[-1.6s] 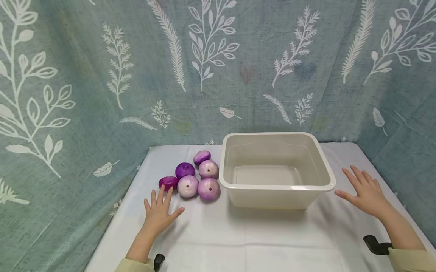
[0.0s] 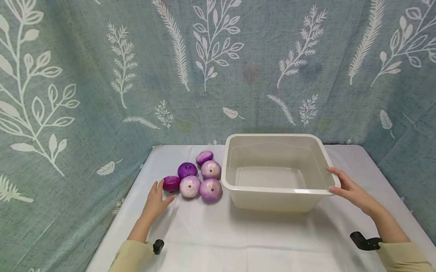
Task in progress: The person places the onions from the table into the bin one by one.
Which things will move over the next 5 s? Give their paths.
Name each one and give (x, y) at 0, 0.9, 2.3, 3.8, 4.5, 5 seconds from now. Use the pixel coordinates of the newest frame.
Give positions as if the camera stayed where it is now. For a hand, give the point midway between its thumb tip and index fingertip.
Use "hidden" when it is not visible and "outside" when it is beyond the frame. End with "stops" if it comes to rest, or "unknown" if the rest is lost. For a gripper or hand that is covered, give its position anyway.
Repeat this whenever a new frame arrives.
magenta onion: (172, 184) (173, 181) (168, 163) (204, 151) (223, 151) (253, 169)
left hand: (160, 188) (167, 179) (162, 160) (197, 148) (214, 147) (234, 150)
right hand: (318, 177) (319, 176) (319, 176) (312, 169) (311, 164) (311, 163)

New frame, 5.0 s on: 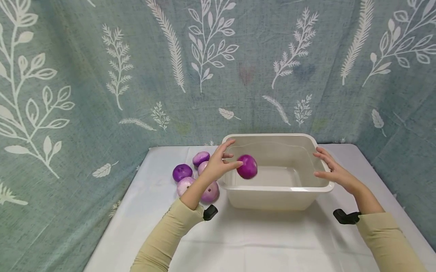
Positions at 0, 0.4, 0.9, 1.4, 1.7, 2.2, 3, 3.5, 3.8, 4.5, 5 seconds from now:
magenta onion: (247, 166) (288, 167) stops
pale lilac onion: (186, 187) (186, 187) (186, 187) (186, 187) (188, 186) (191, 186) (185, 181) (178, 170) (179, 163) (193, 144) (205, 132)
left hand: (230, 150) (206, 155) (180, 166) (178, 178) (180, 183) (184, 185) (178, 180) (171, 170) (171, 162) (185, 143) (198, 132)

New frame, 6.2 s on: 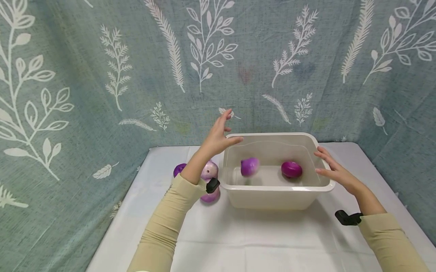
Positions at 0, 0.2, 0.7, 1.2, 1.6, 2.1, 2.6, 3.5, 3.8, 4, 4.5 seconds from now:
pink and purple onion: (210, 193) (210, 193) (210, 193) (210, 193) (209, 190) (211, 190) (207, 184) (194, 160) (196, 152) (199, 147) (213, 136)
left hand: (229, 124) (224, 125) (201, 147) (200, 173) (202, 184) (205, 186) (201, 182) (188, 157) (188, 148) (192, 143) (205, 133)

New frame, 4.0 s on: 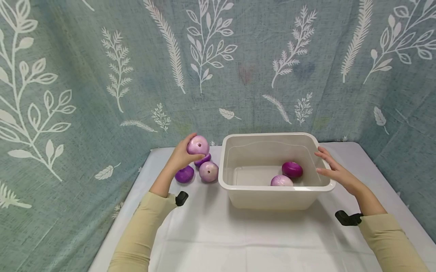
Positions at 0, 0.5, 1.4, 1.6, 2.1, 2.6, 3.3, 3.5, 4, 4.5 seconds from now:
pink and purple onion: (198, 147) (211, 136) (244, 131) (265, 169) stops
left hand: (192, 144) (205, 133) (238, 128) (239, 129) (222, 136) (203, 151) (199, 168) stops

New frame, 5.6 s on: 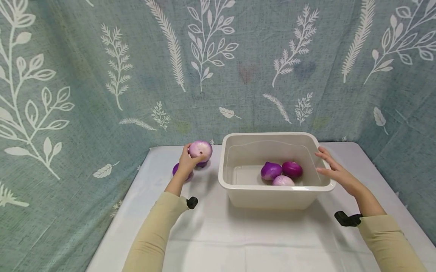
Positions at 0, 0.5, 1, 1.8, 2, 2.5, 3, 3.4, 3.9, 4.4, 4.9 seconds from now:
pale pink and purple onion: (200, 151) (206, 143) (224, 138) (252, 171) stops
dark purple onion: (182, 172) (182, 172) (182, 172) (182, 172) (182, 172) (182, 172) (182, 172) (184, 171) (186, 171) (186, 163) (184, 161)
left hand: (191, 149) (197, 140) (214, 136) (236, 133) (233, 133) (200, 130) (176, 148) (175, 164) (180, 170) (180, 162) (177, 159)

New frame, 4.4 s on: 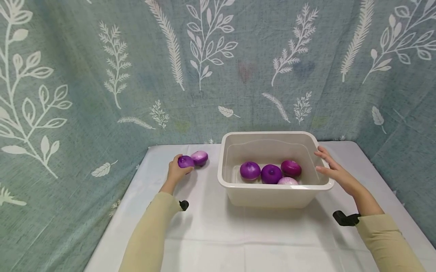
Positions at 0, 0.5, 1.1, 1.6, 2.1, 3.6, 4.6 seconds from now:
dark purple onion: (185, 162) (183, 160) (185, 150) (193, 135) (212, 121) (272, 183) (272, 183)
left hand: (179, 161) (176, 158) (178, 146) (185, 131) (205, 118) (214, 124) (195, 155)

